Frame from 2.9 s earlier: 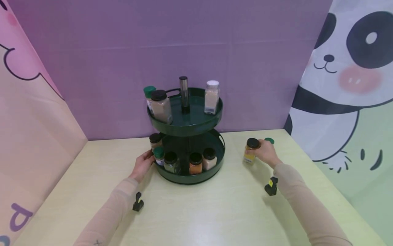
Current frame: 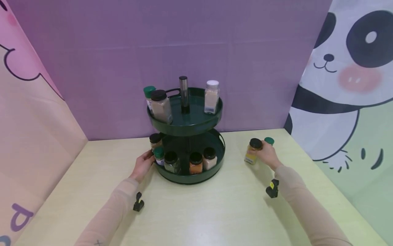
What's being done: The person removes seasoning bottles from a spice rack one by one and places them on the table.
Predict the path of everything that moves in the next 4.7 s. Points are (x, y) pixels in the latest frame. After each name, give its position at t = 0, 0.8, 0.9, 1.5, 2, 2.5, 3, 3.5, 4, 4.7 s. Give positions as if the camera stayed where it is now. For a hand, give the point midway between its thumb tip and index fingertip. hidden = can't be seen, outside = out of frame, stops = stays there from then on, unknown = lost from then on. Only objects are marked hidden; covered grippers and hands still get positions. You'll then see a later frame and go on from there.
right hand: (253, 148) (253, 144) (253, 143) (254, 137) (255, 131) (245, 132) (233, 139) (222, 149) (214, 154) (208, 157)

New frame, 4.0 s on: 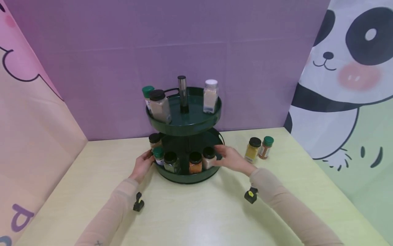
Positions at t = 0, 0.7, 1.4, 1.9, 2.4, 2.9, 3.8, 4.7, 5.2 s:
black-lidded jar of pale beige seasoning: (209, 158) (209, 158) (210, 158) (209, 157) (210, 158) (209, 158) (211, 154) (216, 149) (220, 147)
right hand: (214, 153) (207, 156) (208, 158) (208, 158) (208, 158) (208, 158) (210, 151) (215, 146) (219, 145)

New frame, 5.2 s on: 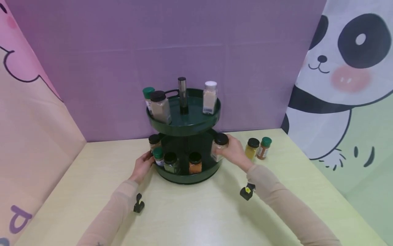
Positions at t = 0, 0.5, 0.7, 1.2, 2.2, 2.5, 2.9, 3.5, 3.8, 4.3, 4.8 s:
black-lidded jar of pale beige seasoning: (219, 147) (223, 148) (226, 148) (233, 149) (245, 152) (249, 152) (254, 156) (263, 157) (266, 157) (271, 155) (274, 156)
right hand: (219, 145) (223, 146) (226, 146) (233, 146) (245, 150) (248, 151) (254, 153) (262, 155) (265, 154) (270, 153) (273, 153)

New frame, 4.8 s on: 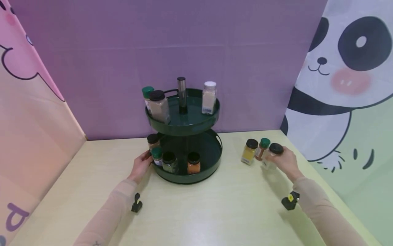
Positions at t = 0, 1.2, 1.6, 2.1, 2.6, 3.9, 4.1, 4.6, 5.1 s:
right hand: (271, 154) (274, 156) (274, 156) (274, 157) (275, 157) (278, 145) (271, 143) (243, 147) (226, 149)

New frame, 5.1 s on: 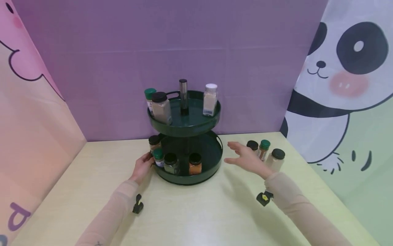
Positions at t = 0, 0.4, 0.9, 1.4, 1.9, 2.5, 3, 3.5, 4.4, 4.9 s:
right hand: (227, 150) (222, 153) (215, 156) (212, 158) (206, 159) (199, 161) (194, 164) (194, 165) (195, 163) (196, 157)

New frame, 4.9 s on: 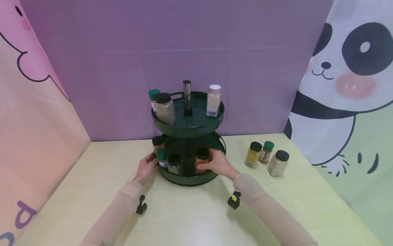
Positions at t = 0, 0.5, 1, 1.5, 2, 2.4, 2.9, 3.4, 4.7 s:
black-lidded jar of orange spice: (201, 161) (206, 157) (214, 153) (222, 151) (230, 150) (238, 152) (247, 154) (254, 157) (263, 170)
right hand: (200, 158) (204, 156) (212, 152) (220, 150) (229, 150) (237, 151) (246, 151) (253, 156) (262, 168)

